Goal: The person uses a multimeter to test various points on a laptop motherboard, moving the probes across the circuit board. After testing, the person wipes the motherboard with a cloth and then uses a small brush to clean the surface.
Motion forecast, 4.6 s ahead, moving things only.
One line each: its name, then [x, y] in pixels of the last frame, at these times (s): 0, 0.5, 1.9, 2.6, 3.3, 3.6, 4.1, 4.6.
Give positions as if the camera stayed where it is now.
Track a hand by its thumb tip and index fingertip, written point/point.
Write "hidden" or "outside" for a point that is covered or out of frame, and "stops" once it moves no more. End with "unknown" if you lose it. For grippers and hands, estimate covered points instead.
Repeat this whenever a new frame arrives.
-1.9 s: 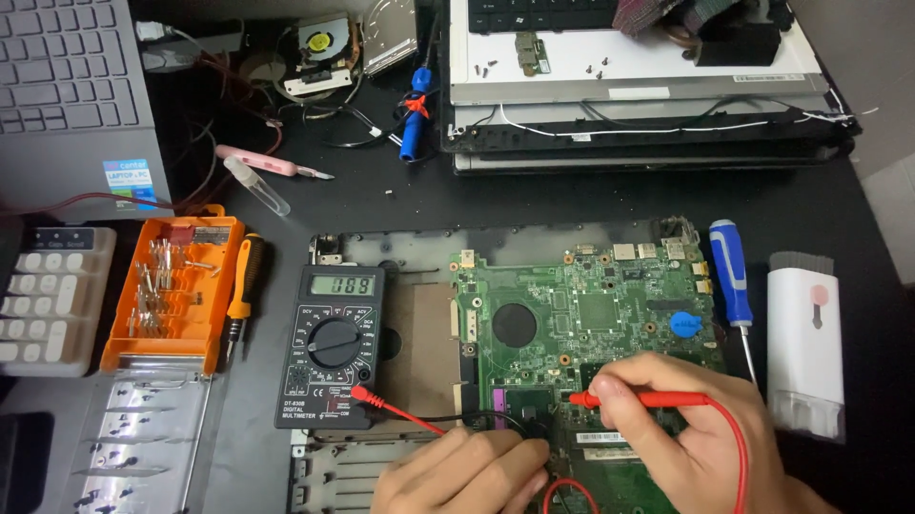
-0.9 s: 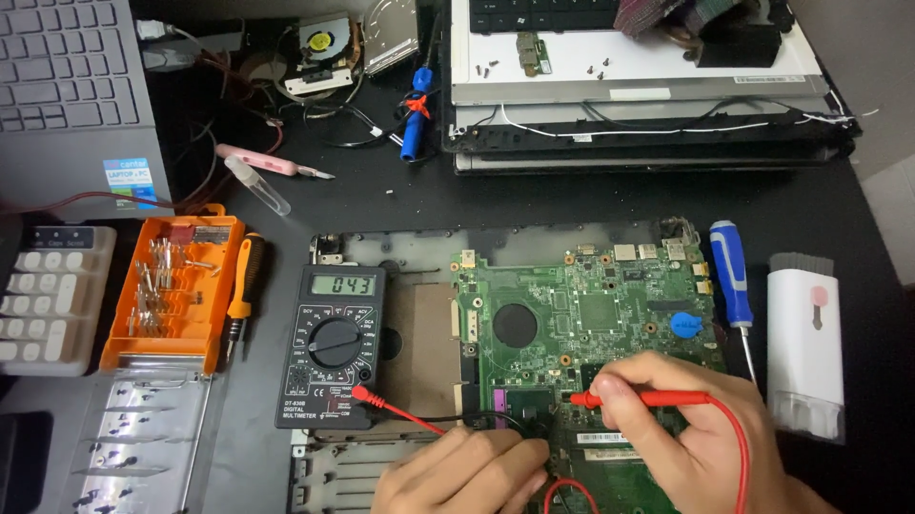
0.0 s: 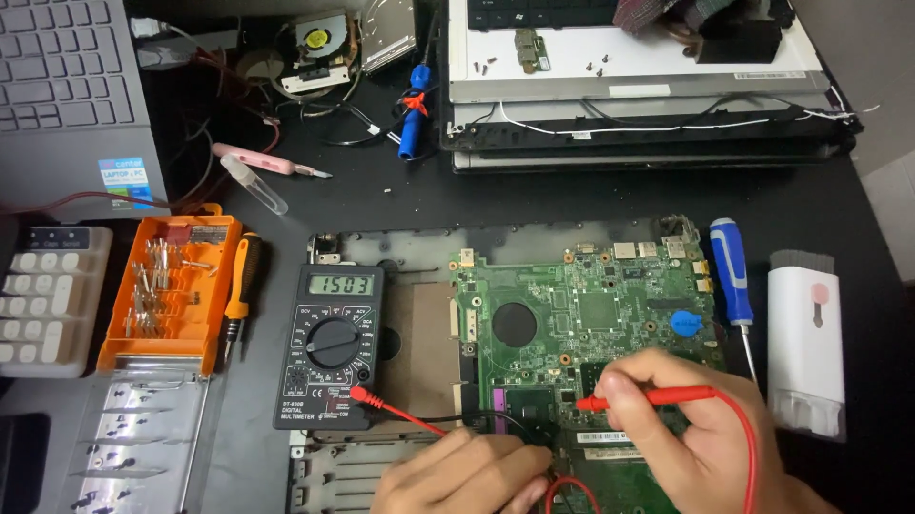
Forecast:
left hand: [542, 463]/[553, 458] [540, 458]/[548, 454] [542, 460]/[545, 452] [541, 462]/[547, 455] [542, 462]/[551, 461] [542, 466]/[555, 459] [548, 468]/[554, 459] [560, 470]/[569, 462]
right hand: [612, 381]/[605, 408] [606, 384]/[603, 411] [608, 384]/[602, 410] [606, 382]/[602, 411] [615, 379]/[615, 418] [610, 384]/[608, 415] [613, 380]/[617, 423] [614, 379]/[630, 426]

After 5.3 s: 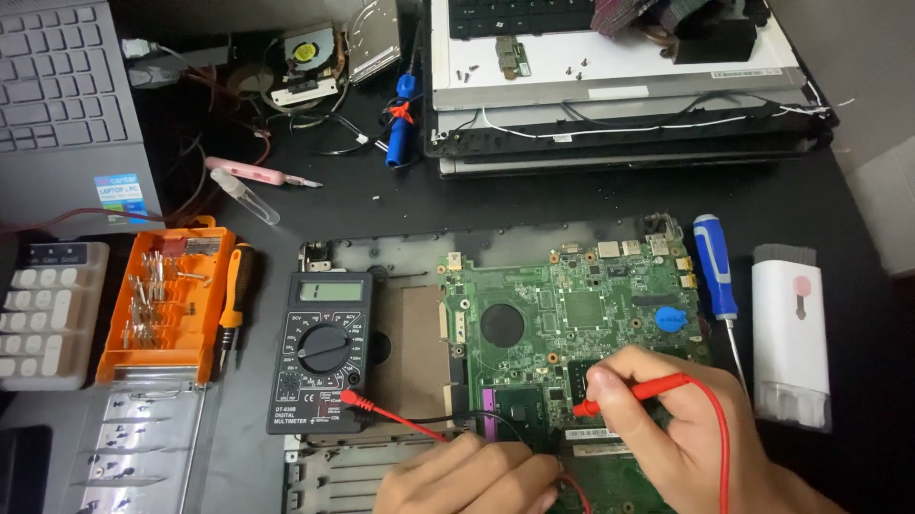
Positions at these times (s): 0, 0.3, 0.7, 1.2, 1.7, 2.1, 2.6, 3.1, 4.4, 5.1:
black test probe: [533, 478] [533, 478] [536, 477] [526, 478] [524, 478] [520, 479] [507, 484] [502, 480] [504, 462] [502, 463]
left hand: [551, 458]/[556, 463] [557, 461]/[555, 464] [565, 457]/[560, 460] [549, 451]/[550, 460] [544, 451]/[550, 462] [550, 453]/[548, 461] [545, 451]/[546, 459] [545, 449]/[546, 453] [533, 433]/[541, 414] [531, 433]/[542, 415]
right hand: [598, 376]/[612, 420] [599, 375]/[617, 420] [594, 378]/[607, 415] [598, 376]/[613, 417] [596, 377]/[607, 417] [594, 383]/[604, 416] [588, 387]/[601, 411] [599, 403]/[591, 395] [596, 397]/[594, 393] [597, 393]/[594, 395]

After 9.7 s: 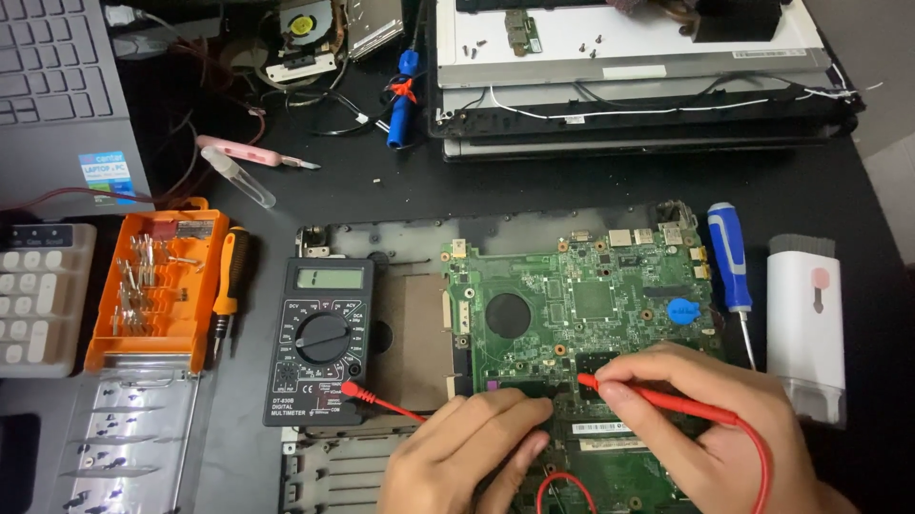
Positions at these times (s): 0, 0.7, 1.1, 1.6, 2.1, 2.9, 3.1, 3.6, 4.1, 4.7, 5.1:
red test probe: [656, 398] [660, 397] [660, 397] [659, 396] [666, 395] [664, 396] [664, 396] [665, 397] [666, 397] [667, 440] outside
black test probe: [508, 457] [510, 458] [510, 460] [510, 460] [517, 468] [516, 465] [515, 464] [516, 465] [517, 466] [477, 508] outside
left hand: [541, 430]/[550, 411] [542, 431]/[556, 411] [544, 434]/[557, 410] [544, 431]/[556, 411] [554, 439]/[564, 422] [553, 436]/[562, 410] [552, 434]/[560, 411] [552, 437]/[561, 412] [550, 434]/[561, 413] [531, 488]/[531, 451] outside/[413, 499]
right hand: [609, 391]/[598, 383] [613, 387]/[603, 385] [616, 386]/[601, 383] [613, 387]/[602, 385] [621, 383]/[609, 383] [619, 384]/[608, 382] [619, 384]/[609, 385] [619, 384]/[607, 385] [618, 385]/[606, 386] [610, 471]/[594, 435] outside

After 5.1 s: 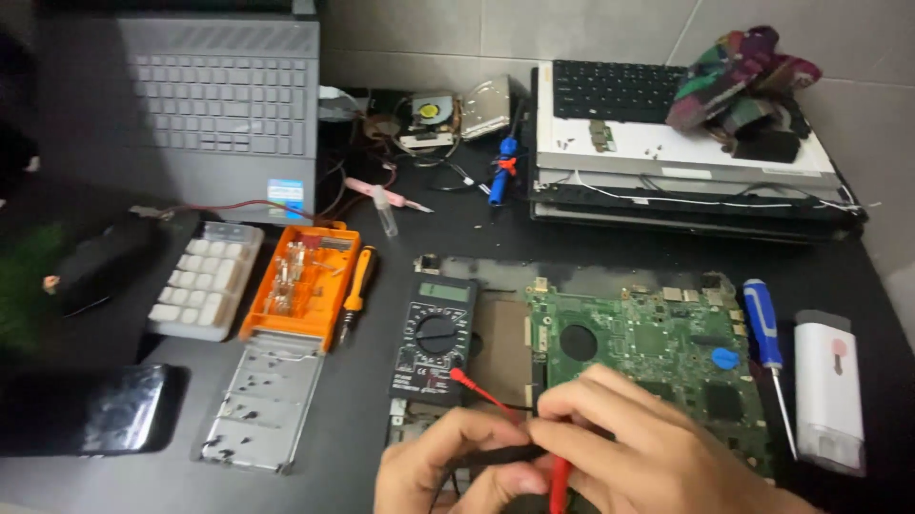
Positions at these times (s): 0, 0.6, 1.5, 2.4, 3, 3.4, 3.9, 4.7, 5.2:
black digital multimeter: [433, 340] [433, 340] [451, 327] [414, 212] [418, 68] [422, 108] [407, 105] [417, 105] [417, 105]
red test probe: [560, 471] [633, 230] [631, 176] [627, 154] [483, 91] [470, 116] [491, 136] [492, 127] [492, 127]
black test probe: [500, 455] [572, 206] [592, 134] [609, 111] [467, 76] [461, 104] [480, 90] hidden hidden
multicolored patterned cloth: [736, 80] [736, 80] [736, 80] [736, 80] [736, 80] [736, 80] [736, 80] [736, 80] [742, 58]
left hand: [550, 465]/[526, 445] [460, 448]/[464, 288] [439, 418]/[489, 278] [399, 301]/[457, 107] [425, 108]/[422, 20] [420, 141]/[438, 63] [422, 143]/[439, 57] [520, 173]/[549, 47] [504, 271]/[511, 203]
right hand: [544, 447]/[541, 449] [601, 268]/[579, 240] [589, 137]/[562, 191] [598, 89]/[567, 124] [468, 68]/[476, 83] [460, 105]/[470, 114] [491, 91]/[508, 102] [754, 50]/[799, 14] [735, 60]/[755, 44]

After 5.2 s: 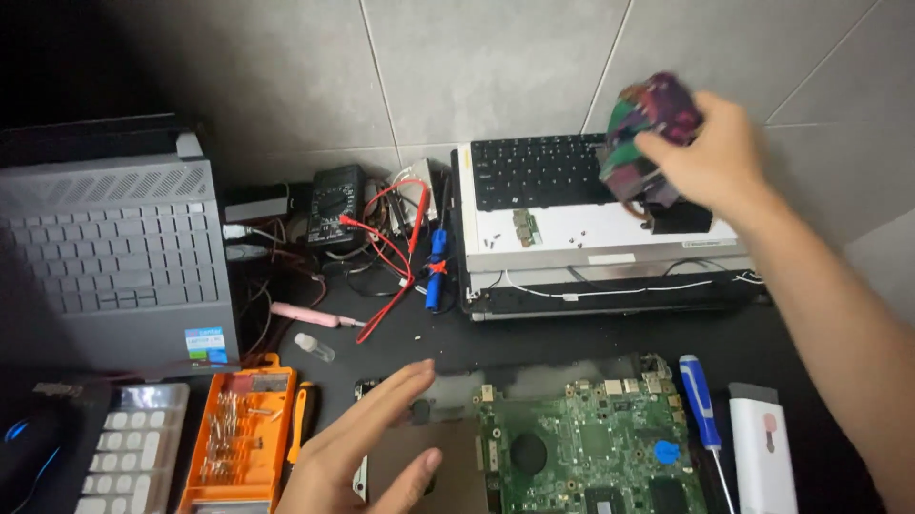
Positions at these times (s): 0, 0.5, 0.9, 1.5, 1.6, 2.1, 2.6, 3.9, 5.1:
multicolored patterned cloth: [648, 138] [748, 166] [573, 432] [565, 434] [556, 431] [513, 439] outside outside [635, 427]
left hand: [434, 451]/[432, 372] [448, 465]/[453, 410] outside/[521, 461] outside/[511, 450] outside/[506, 449] outside/[498, 466] outside/[517, 499] outside/[515, 492] outside/[514, 487]
right hand: [641, 143]/[658, 124] [731, 171]/[730, 141] [619, 469]/[560, 422] [615, 461]/[552, 429] [606, 457]/[543, 422] [560, 462]/[502, 438] outside outside [664, 458]/[655, 394]

